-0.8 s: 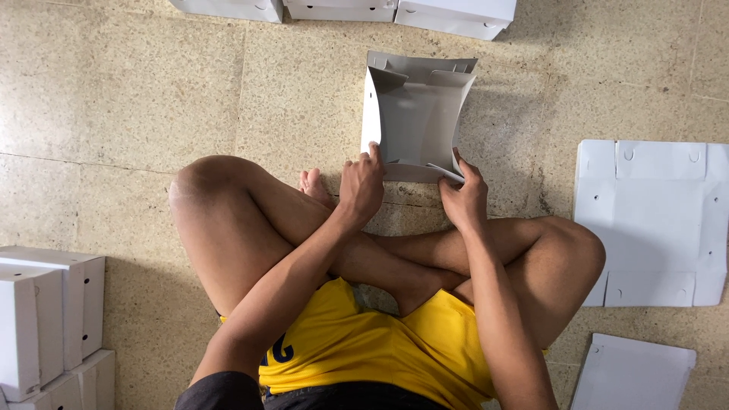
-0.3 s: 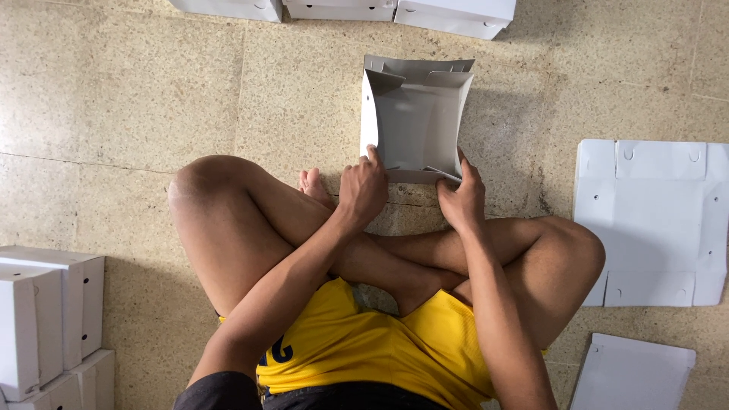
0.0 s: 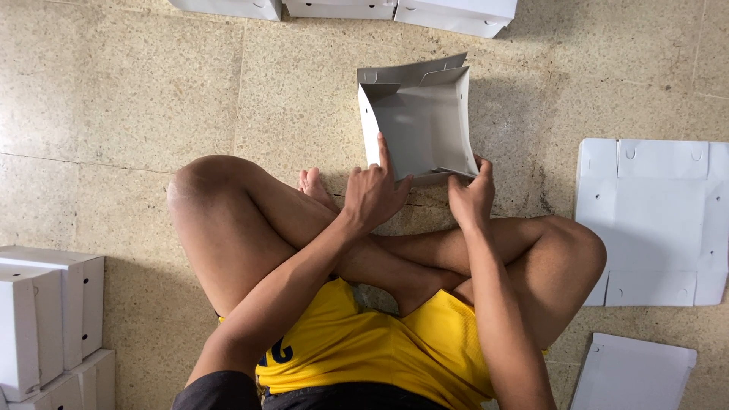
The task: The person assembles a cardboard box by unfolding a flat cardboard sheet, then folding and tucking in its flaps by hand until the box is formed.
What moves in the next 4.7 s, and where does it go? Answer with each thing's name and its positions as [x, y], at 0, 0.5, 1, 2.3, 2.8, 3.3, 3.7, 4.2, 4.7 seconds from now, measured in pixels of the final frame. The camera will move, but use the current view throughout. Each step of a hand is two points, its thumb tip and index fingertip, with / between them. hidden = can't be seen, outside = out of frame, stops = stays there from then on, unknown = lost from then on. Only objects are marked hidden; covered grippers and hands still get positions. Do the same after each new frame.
partly folded white cardboard box: [417, 121] [415, 119] [409, 111] [378, 139] [374, 141] stops
left hand: [408, 176]/[379, 137] [394, 170]/[368, 128] [399, 174]/[388, 128] [440, 167]/[447, 156] [433, 162]/[441, 153] stops
right hand: [449, 179]/[470, 159] [450, 179]/[477, 156] [456, 175]/[466, 160] [449, 158]/[454, 146] [450, 161]/[458, 149] stops

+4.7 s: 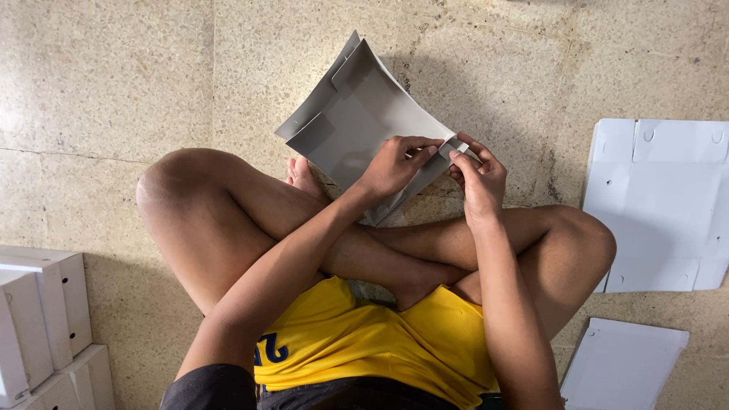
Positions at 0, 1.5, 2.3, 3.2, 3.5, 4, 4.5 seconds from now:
left hand: [430, 152]/[439, 145] [432, 152]/[440, 147] [433, 154]/[439, 149] [430, 150]/[440, 130] [430, 152]/[445, 133] stops
right hand: [454, 155]/[464, 136] [451, 155]/[461, 138] [448, 156]/[460, 139] [453, 149]/[465, 137] [452, 151]/[456, 151] stops

